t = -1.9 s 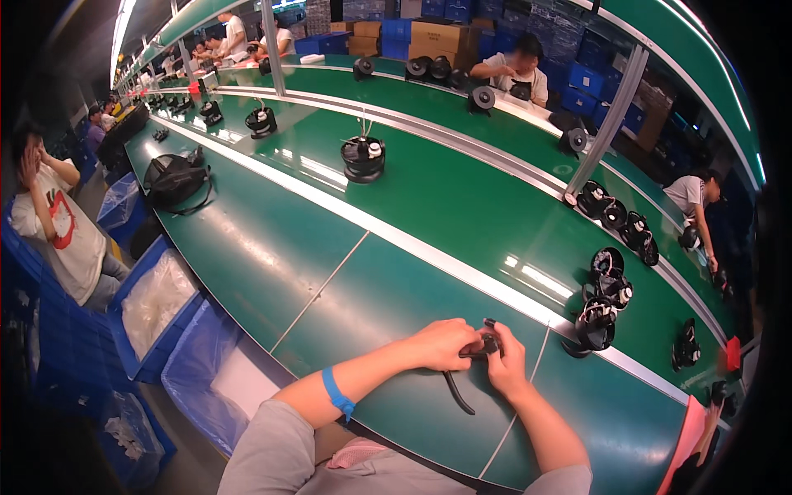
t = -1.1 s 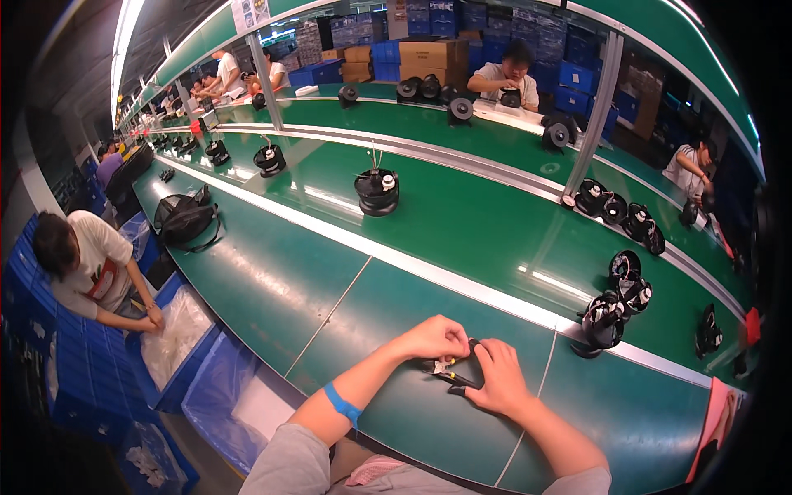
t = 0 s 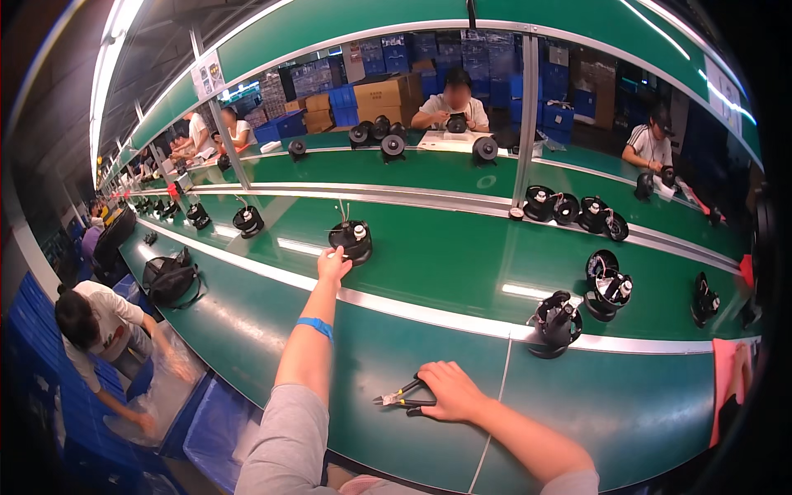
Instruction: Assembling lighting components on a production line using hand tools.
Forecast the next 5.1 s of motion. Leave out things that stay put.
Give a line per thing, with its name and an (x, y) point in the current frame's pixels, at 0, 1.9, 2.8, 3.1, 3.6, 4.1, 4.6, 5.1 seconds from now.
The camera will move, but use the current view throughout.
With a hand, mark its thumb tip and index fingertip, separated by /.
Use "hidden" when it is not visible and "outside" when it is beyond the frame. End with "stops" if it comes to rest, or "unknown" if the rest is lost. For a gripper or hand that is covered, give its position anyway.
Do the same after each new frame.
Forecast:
black and yellow cutting pliers: (406, 395) (488, 360) (480, 330) (514, 312) (536, 315) (549, 293) (497, 370) (476, 419)
round black lamp assembly with wires: (556, 324) (556, 324) (556, 324) (556, 324) (556, 324) (556, 324) (556, 324) (580, 320)
round black lamp assembly with wires: (351, 241) (460, 375) (462, 373) (462, 373) (455, 353) (455, 332) (503, 342) (542, 380)
left hand: (341, 243)/(337, 247) (453, 354)/(455, 348) (429, 361)/(425, 358) (436, 361)/(433, 358) (442, 342)/(449, 322) (433, 321)/(437, 309) (482, 336)/(496, 313) (557, 340)/(553, 299)
right hand: (421, 407)/(421, 377) (507, 374)/(510, 353) (485, 347)/(498, 321) (504, 326)/(508, 311) (520, 327)/(526, 311) (538, 305)/(549, 287) (479, 392)/(508, 344) (484, 438)/(514, 379)

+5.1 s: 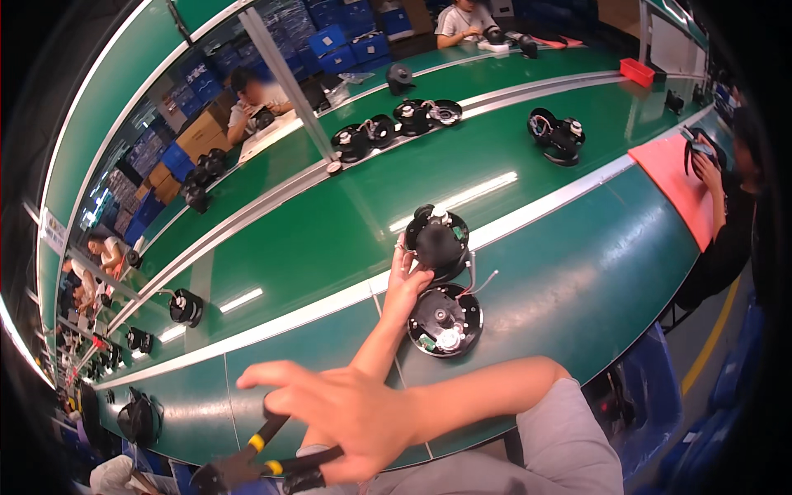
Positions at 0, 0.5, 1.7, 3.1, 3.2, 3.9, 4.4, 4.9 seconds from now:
black and yellow cutting pliers: (260, 460) (261, 475) (305, 333) (333, 298) (345, 278) (334, 323) (342, 331) (336, 338)
round black lamp assembly with wires: (437, 243) (528, 219) stops
round black lamp assembly with wires: (445, 321) (504, 324) (576, 267) stops
round black lamp assembly with wires: (186, 307) (186, 307) (186, 307) (252, 316) (268, 336) (299, 362) (296, 368) (292, 376)
left hand: (432, 274)/(405, 233) (487, 237)/(499, 237) (358, 346)/(361, 335) (259, 325)/(265, 321) (276, 342)/(282, 332) (309, 334)/(311, 318) (319, 345)/(320, 338) (316, 351)/(315, 343)
right hand: (313, 465)/(276, 410) (319, 494)/(262, 448) (317, 350)/(312, 319) (338, 313)/(342, 313) (347, 296)/(345, 290) (363, 324)/(344, 300) (374, 337)/(348, 313) (373, 344)/(340, 322)

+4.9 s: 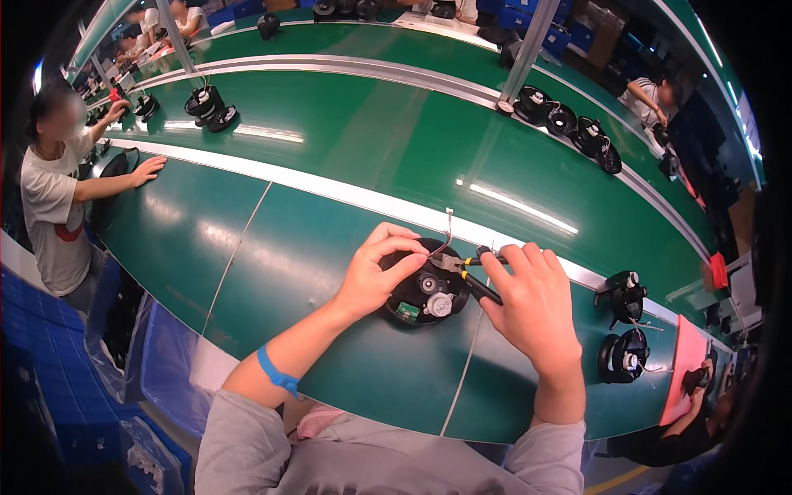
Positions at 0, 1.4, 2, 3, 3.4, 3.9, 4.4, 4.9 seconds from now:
black and yellow cutting pliers: (465, 269) (496, 237) (357, 353) (430, 240) (433, 248) (432, 252) (445, 248) (445, 245)
round black lamp assembly with wires: (424, 285) (426, 288) (513, 307) (600, 349) stops
left hand: (421, 261)/(424, 252) (362, 272)/(354, 263) (469, 286)/(472, 272) (375, 213)/(382, 211) (395, 235)/(401, 230) stops
right hand: (493, 299)/(491, 260) (515, 271)/(528, 233) (383, 379)/(380, 338) (430, 257)/(423, 253) (427, 272)/(427, 253) (430, 274)/(429, 258) (439, 280)/(436, 260) (432, 269)/(434, 258)

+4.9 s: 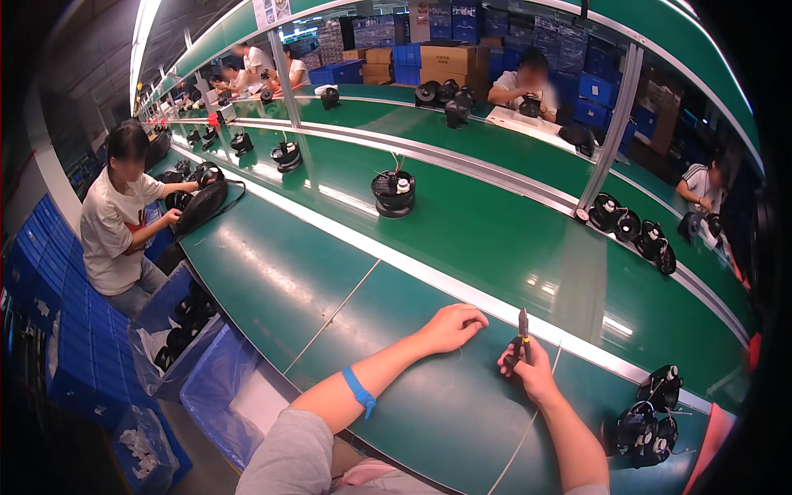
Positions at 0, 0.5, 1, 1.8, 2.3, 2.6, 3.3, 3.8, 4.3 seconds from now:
black and yellow cutting pliers: (522, 339) (517, 342) (516, 342) (511, 342) (501, 346) (493, 343) (489, 338) (496, 328) (539, 307)
round black lamp assembly with wires: (394, 193) (394, 193) (394, 193) (394, 193) (394, 193) (394, 193) (394, 193) (495, 247) (521, 344)
left hand: (480, 325)/(485, 323) (481, 325)/(485, 323) (480, 325)/(485, 322) (478, 325)/(484, 321) (474, 322)/(480, 318) (469, 307)/(474, 299) (451, 217)/(448, 243) (443, 237)/(449, 246) (456, 325)/(462, 315)
right hand: (508, 358)/(511, 349) (504, 360)/(509, 350) (502, 360)/(508, 349) (503, 365)/(505, 350) (496, 366)/(497, 352) (488, 363)/(489, 351) (487, 362)/(482, 347) (489, 351)/(486, 335) (524, 323)/(523, 313)

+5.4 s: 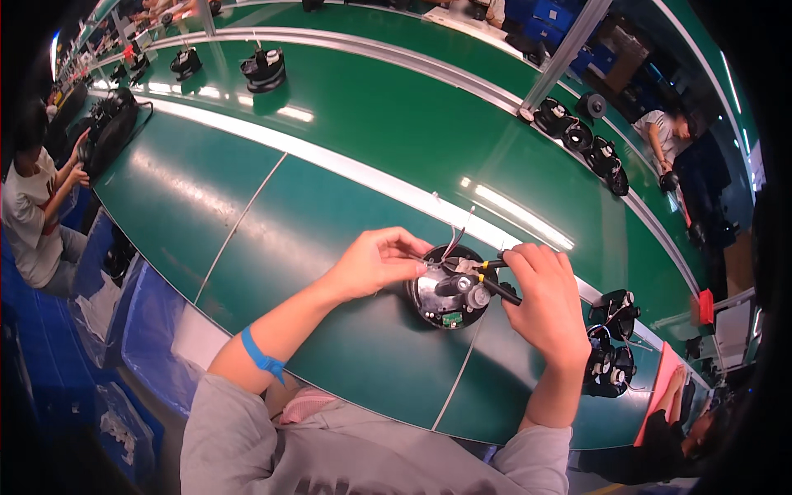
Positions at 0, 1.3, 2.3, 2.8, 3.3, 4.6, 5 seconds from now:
black and yellow cutting pliers: (483, 272) (511, 236) (380, 423) (401, 418) (426, 366) (451, 215) (491, 205)
round black lamp assembly with wires: (598, 365) (598, 365) (598, 365) (608, 381) (593, 405) stops
round black lamp assembly with wires: (448, 287) (453, 291) (542, 301) (572, 322) (585, 358) (597, 356) (597, 356)
round black lamp assembly with wires: (262, 69) (262, 69) (262, 69) (262, 69) (262, 69) (391, 110) (446, 238)
left hand: (423, 270)/(425, 251) (404, 248)/(390, 256) (523, 297)/(522, 260) (558, 323)/(558, 285) (569, 337)/(569, 305) (368, 121)/(358, 112) (403, 226)/(401, 222)
right hand: (516, 290)/(511, 261) (533, 258)/(540, 233) (411, 411)/(422, 393) (425, 410)/(436, 392) (456, 368)/(455, 346) (443, 232)/(453, 220) (469, 220)/(476, 209)

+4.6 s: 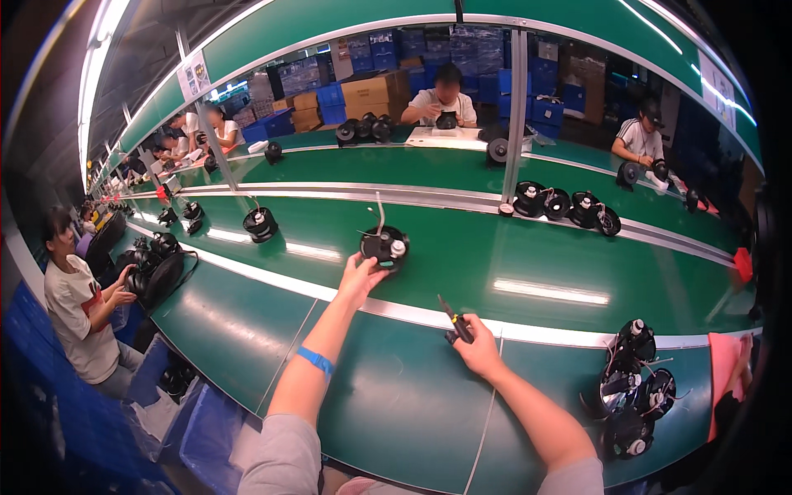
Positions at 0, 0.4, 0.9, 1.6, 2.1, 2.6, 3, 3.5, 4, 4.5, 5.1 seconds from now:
black and yellow cutting pliers: (455, 321) (489, 300) (502, 321) (488, 361) (486, 353) (487, 345) (412, 411) (411, 420) (413, 396) (455, 332) (435, 350)
round black lamp assembly with wires: (384, 249) (436, 339) (457, 366) (458, 382) (458, 379) (458, 379) (493, 368) (569, 359) (591, 364) stops
round black lamp assembly with wires: (260, 224) (260, 224) (260, 224) (260, 224) (260, 224) (260, 224) (260, 224) (260, 224) (260, 224) (260, 224) (328, 233)
left hand: (373, 259)/(365, 252) (413, 339)/(413, 336) (445, 343)/(450, 334) (449, 358)/(455, 352) (431, 342)/(439, 341) (425, 338)/(426, 349) (469, 383)/(476, 345) (562, 366)/(552, 333) (548, 378)/(550, 356) (407, 301)/(414, 298) (321, 238)/(311, 244)
right hand: (451, 336)/(458, 324) (473, 320)/(477, 308) (515, 340)/(517, 313) (512, 372)/(501, 350) (511, 361)/(507, 344) (509, 366)/(505, 336) (446, 418)/(440, 396) (441, 429)/(437, 410) (439, 403)/(435, 375) (450, 349)/(452, 335) (440, 365)/(441, 349)

